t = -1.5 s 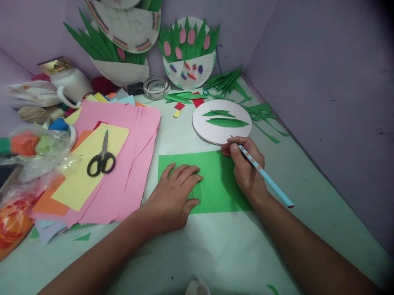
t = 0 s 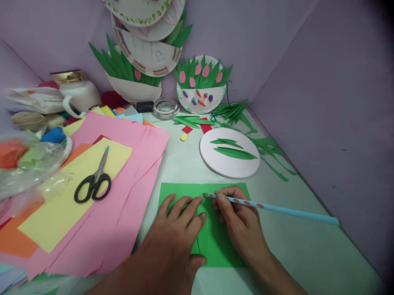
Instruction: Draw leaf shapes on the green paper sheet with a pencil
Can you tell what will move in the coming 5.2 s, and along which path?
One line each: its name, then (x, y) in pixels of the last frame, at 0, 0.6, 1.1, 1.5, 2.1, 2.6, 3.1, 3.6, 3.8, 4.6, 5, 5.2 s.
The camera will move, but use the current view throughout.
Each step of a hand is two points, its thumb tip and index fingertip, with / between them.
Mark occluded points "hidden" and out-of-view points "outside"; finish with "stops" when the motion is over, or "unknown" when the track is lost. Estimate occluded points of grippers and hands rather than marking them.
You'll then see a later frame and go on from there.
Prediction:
light blue pencil: (268, 207) (268, 212) (268, 211) (269, 210) (269, 208) (269, 206) (267, 205) (271, 210) (272, 212) (284, 238) (285, 239) (287, 241)
left hand: (200, 261)/(208, 220) (200, 259)/(207, 219) (204, 257)/(208, 221) (202, 256)/(207, 221) (203, 256)/(207, 221) (202, 255)/(206, 220) (203, 255)/(207, 221) (202, 255)/(205, 222) (203, 255)/(205, 223) (202, 256)/(206, 223) (201, 230)/(204, 224) (198, 228)/(203, 228)
right hand: (218, 193)/(215, 201) (215, 195)/(211, 205) (215, 195)/(214, 206) (217, 197)/(216, 208) (217, 198)/(218, 211) (217, 200)/(219, 214) (217, 202)/(221, 217) (218, 204)/(221, 221) (218, 206)/(222, 222) (219, 222)/(222, 236) stops

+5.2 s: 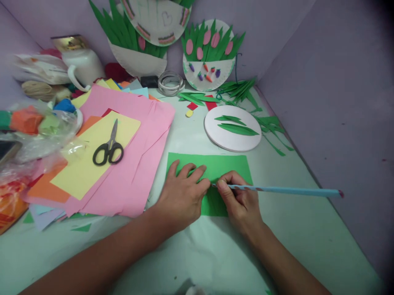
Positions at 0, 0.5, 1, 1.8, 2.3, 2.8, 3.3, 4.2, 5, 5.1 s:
light blue pencil: (275, 190) (276, 192) (278, 198) (285, 220) (288, 237) (292, 224) (275, 217) stops
left hand: (201, 188)/(205, 189) (203, 195)/(207, 189) (203, 194)/(205, 189) (201, 199)/(206, 187) unknown
right hand: (219, 181)/(221, 193) (219, 182)/(221, 194) (219, 187)/(221, 198) (220, 202)/(222, 214) (217, 215)/(220, 229) (224, 200)/(222, 208) (214, 197)/(211, 203) (213, 199)/(212, 208) (213, 200)/(212, 209) (214, 200)/(213, 211)

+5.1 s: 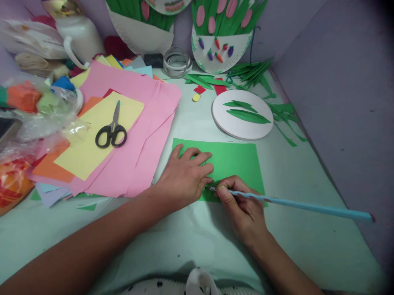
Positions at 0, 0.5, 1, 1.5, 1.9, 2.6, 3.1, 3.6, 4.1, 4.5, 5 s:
light blue pencil: (287, 203) (290, 207) (287, 202) (300, 188) (279, 176) (273, 169) (269, 168) (267, 160) (266, 160) (263, 154) (264, 148)
left hand: (208, 177)/(208, 175) (209, 188)/(210, 174) (210, 188)/(209, 174) (210, 193)/(212, 173) (209, 191)/(215, 169) (209, 193)/(214, 169) (209, 191)/(212, 161) (210, 191)/(212, 161) (213, 191)/(207, 188) (215, 191)/(209, 188) (215, 193)/(210, 187)
right hand: (219, 186)/(218, 196) (222, 194)/(222, 205) (224, 196)/(223, 208) (230, 176)/(228, 187) (218, 174)/(217, 185) (217, 169)/(216, 178) (217, 167)/(215, 178) (217, 159)/(214, 169) (216, 158)/(216, 169) (217, 155)/(216, 166) (217, 148)/(216, 159)

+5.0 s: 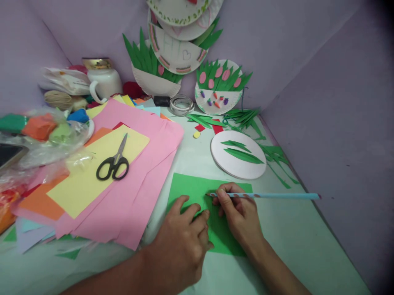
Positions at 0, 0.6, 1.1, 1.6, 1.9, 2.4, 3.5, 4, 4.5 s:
light blue pencil: (262, 195) (264, 194) (270, 197) (277, 203) (268, 196) (265, 195) (277, 197) stops
left hand: (214, 241)/(210, 232) (214, 241)/(210, 233) (213, 241)/(209, 235) (213, 229)/(203, 209) (215, 227)/(211, 199) (215, 228)/(211, 200) (214, 229)/(213, 201) (207, 227)/(212, 212) (207, 230)/(216, 220)
right hand: (217, 189)/(216, 199) (220, 184)/(218, 193) (227, 182)/(224, 191) (233, 181)/(228, 188) (228, 182)/(223, 191) (225, 183)/(221, 192) (233, 182)/(229, 191) (237, 179)/(231, 188) (236, 179)/(231, 188)

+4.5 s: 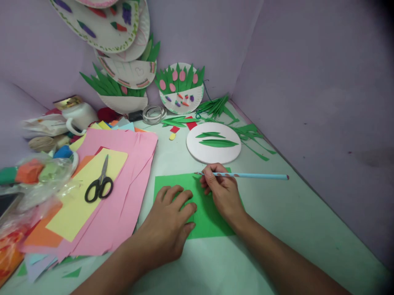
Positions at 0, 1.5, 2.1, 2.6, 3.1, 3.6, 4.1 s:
light blue pencil: (240, 175) (237, 173) (240, 171) (236, 170) (235, 171) (238, 172) (257, 205)
green paper leaf template: (194, 206) (194, 206) (189, 209) (193, 211) (194, 201) (179, 214) (185, 209)
left hand: (191, 221)/(199, 211) (187, 221)/(195, 205) (187, 211)/(180, 201) (185, 212)/(186, 221) (188, 209)/(186, 224) (174, 208)/(166, 228) (175, 227)/(187, 203)
right hand: (205, 168)/(204, 178) (198, 175)/(200, 182) (203, 170)/(204, 178) (204, 171)/(203, 178) (203, 171)/(203, 179) (203, 172)/(203, 179) (215, 175)/(210, 171)

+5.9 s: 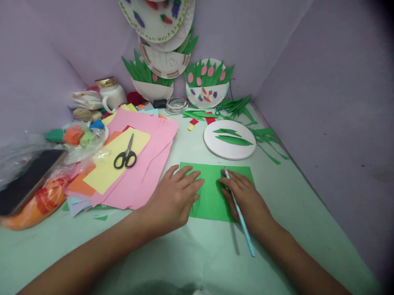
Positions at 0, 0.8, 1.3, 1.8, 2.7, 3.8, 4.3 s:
light blue pencil: (238, 210) (242, 212) (242, 210) (241, 210) (224, 233) (222, 230) (274, 176)
green paper leaf template: (197, 195) (197, 197) (199, 195) (201, 195) (205, 194) (205, 195) (202, 193)
left hand: (194, 192)/(203, 182) (189, 188)/(196, 184) (197, 191)/(201, 183) (200, 197)/(205, 186) stops
right hand: (225, 189)/(218, 183) (226, 189)/(220, 182) (225, 188)/(219, 182) (225, 189)/(219, 183) (206, 215)/(208, 216) (203, 215)/(206, 213) (242, 159)/(230, 162)

